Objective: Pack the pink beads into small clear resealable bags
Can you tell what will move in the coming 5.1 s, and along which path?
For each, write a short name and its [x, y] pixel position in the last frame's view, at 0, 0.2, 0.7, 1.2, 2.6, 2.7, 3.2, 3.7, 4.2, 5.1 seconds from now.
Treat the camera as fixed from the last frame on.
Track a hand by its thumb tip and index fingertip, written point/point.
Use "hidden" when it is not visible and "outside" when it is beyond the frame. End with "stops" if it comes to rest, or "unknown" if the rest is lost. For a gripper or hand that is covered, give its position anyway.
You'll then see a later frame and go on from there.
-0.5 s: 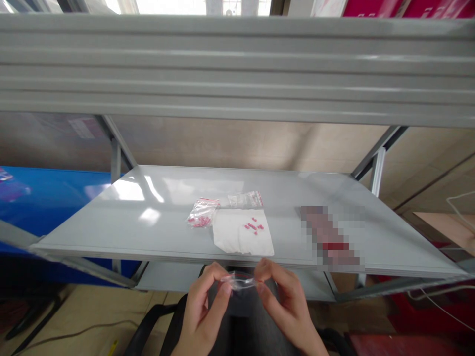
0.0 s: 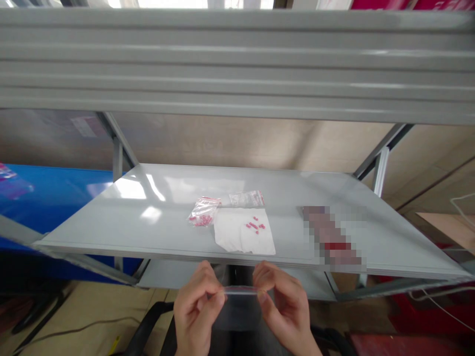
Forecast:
small clear resealable bag: [240, 292] [239, 288] [231, 299] [237, 304] [205, 212] stops
small clear resealable bag: hidden hidden hidden hidden [251, 197] [239, 205] [247, 257] [250, 278] [249, 301] [245, 302]
left hand: [218, 287]/[216, 311] [218, 283]/[217, 305] [226, 297]/[233, 307] [229, 300]/[236, 314] [189, 221]/[193, 216] [201, 236]/[206, 231] [225, 274]/[238, 274] [214, 294]/[229, 288] [253, 311]/[246, 326] [234, 316]/[239, 331]
right hand: [258, 287]/[262, 305] [261, 290]/[256, 289] [237, 297]/[233, 303] [247, 283]/[245, 303] [256, 189]/[255, 196] [256, 196]/[248, 212] [260, 250]/[262, 257] [271, 282]/[270, 290] [241, 331]/[248, 328] [249, 318]/[248, 327]

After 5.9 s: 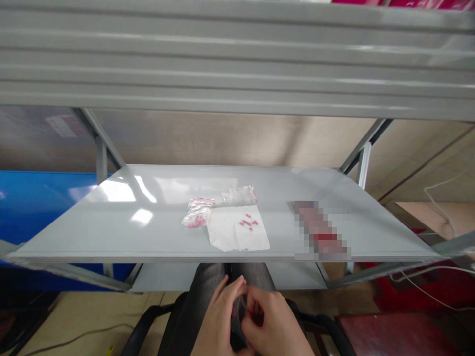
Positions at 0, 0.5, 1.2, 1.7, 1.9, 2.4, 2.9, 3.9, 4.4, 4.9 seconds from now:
small clear resealable bag: [239, 311] [239, 315] [233, 308] [238, 301] [240, 308] [231, 303] [220, 235] [236, 217] [237, 217] [228, 232]
left hand: [239, 334]/[243, 284] [254, 337]/[245, 298] [240, 331]/[253, 291] [238, 347]/[243, 266] [248, 338]/[252, 272] [245, 318]/[249, 276] [235, 237]/[234, 223] [232, 226]/[232, 220] [230, 222]/[235, 219] [236, 236]/[242, 220]
right hand: [254, 323]/[250, 322] [254, 321]/[254, 320] [240, 304]/[239, 318] [251, 295]/[249, 310] [251, 293]/[243, 310] [249, 303]/[235, 297] [273, 206]/[262, 205] [258, 198]/[242, 202] [256, 197]/[241, 204] [269, 199]/[257, 200]

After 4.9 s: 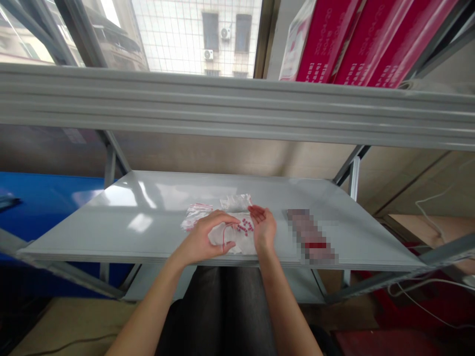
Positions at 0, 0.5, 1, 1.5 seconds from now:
small clear resealable bag: [225, 235] [230, 260] [235, 278] [232, 284]
left hand: [232, 239]/[238, 224] [235, 266]/[229, 238] [221, 275]/[223, 280] [215, 273]/[215, 288]
right hand: [264, 207]/[254, 208] [233, 286]/[239, 261] [244, 280]/[244, 286] [246, 286]/[249, 299]

